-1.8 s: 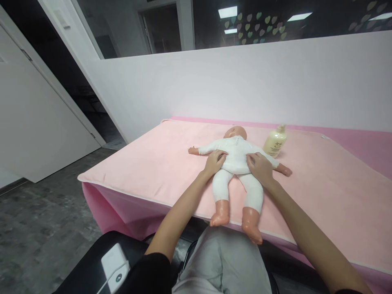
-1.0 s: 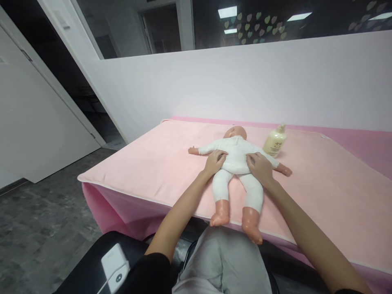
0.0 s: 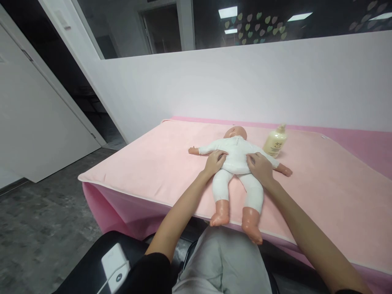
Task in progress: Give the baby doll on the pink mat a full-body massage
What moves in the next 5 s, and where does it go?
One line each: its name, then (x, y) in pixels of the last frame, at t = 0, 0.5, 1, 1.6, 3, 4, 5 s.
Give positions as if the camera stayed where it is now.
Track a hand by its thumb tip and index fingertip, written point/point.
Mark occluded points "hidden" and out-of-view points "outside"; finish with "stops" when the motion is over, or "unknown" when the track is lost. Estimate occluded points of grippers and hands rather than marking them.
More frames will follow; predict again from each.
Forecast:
left hand: (225, 155)/(229, 156) (225, 155)/(229, 156) (225, 155)/(229, 156) (225, 156)/(229, 156) (231, 158)/(232, 155) (227, 161)/(233, 161) (232, 156)/(235, 146)
right hand: (249, 157)/(246, 157) (249, 157)/(246, 157) (249, 157)/(246, 157) (249, 157)/(246, 157) (245, 167)/(245, 167) (244, 161)/(243, 154) (243, 158)/(241, 159)

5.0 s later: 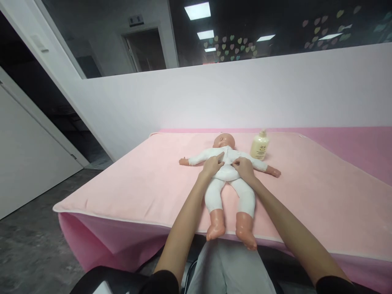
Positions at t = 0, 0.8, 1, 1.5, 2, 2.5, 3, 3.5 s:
left hand: (223, 163)/(224, 153) (221, 161)/(222, 158) (222, 161)/(223, 158) (226, 160)/(227, 162) (223, 154)/(222, 151) (220, 155)/(222, 155) (217, 160)/(221, 156) (213, 160)/(219, 157)
right hand: (234, 163)/(232, 165) (239, 157)/(236, 153) (232, 159)/(230, 153) (233, 157)/(232, 156) (233, 157)/(231, 157) (233, 153)/(233, 148) (233, 152)/(233, 152) (217, 146)/(236, 137)

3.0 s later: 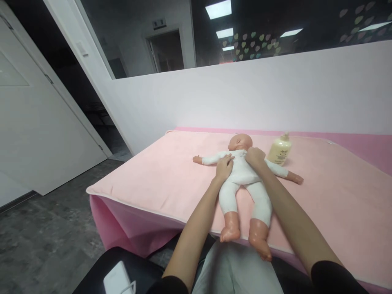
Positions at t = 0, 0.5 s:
right hand: (249, 155)/(249, 155) (232, 148)/(252, 140)

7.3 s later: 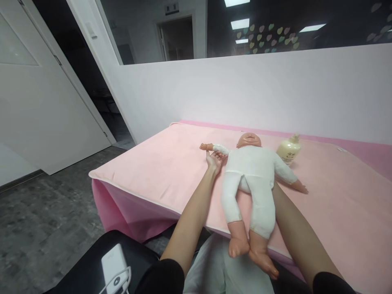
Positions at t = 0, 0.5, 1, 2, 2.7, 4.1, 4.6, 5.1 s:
left hand: (207, 150)/(217, 152) (236, 157)/(235, 157) (239, 161)/(238, 156) (245, 162)/(247, 164) (254, 139)/(253, 134) (247, 139)/(250, 135) (245, 140)/(249, 135) (252, 152)/(247, 140)

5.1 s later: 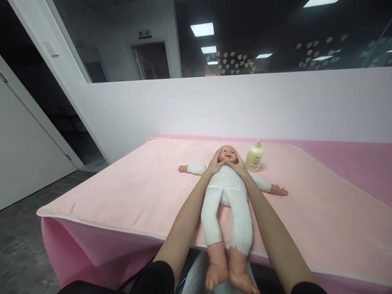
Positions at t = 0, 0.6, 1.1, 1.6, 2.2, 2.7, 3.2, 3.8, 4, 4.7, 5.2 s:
left hand: (228, 160)/(222, 149) (226, 156)/(221, 148) (227, 157)/(222, 148) (228, 159)/(221, 148) (220, 146)/(222, 139) (250, 141)/(266, 149) (243, 142)/(252, 153) (232, 177)/(232, 167) (223, 172)/(224, 166) (214, 171)/(220, 166) (223, 182)/(233, 185)
right hand: (226, 161)/(235, 150) (230, 158)/(233, 152) (230, 158)/(234, 154) (229, 159)/(235, 154) (242, 152)/(243, 155) (265, 134)/(260, 132) (255, 142)/(252, 138) (230, 159)/(227, 162) (227, 175)/(224, 178) (229, 172)/(230, 166) (237, 170)/(234, 166)

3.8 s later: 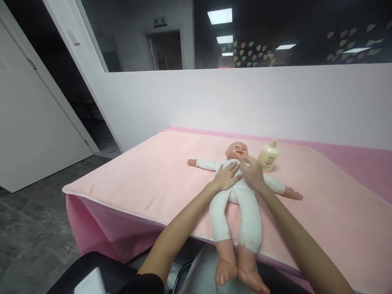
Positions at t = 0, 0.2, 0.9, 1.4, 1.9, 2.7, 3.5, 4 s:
left hand: (243, 175)/(242, 165) (233, 170)/(234, 163) (224, 167)/(230, 164) (233, 179)/(243, 184) (238, 173)/(238, 165) (228, 168)/(229, 162) (240, 183)/(248, 181) (235, 171)/(236, 164)
right hand: (243, 157)/(239, 160) (238, 173)/(234, 175) (239, 170)/(240, 164) (248, 169)/(244, 164) (246, 170)/(243, 166) (234, 174)/(231, 168) (243, 169)/(243, 164) (238, 173)/(236, 169)

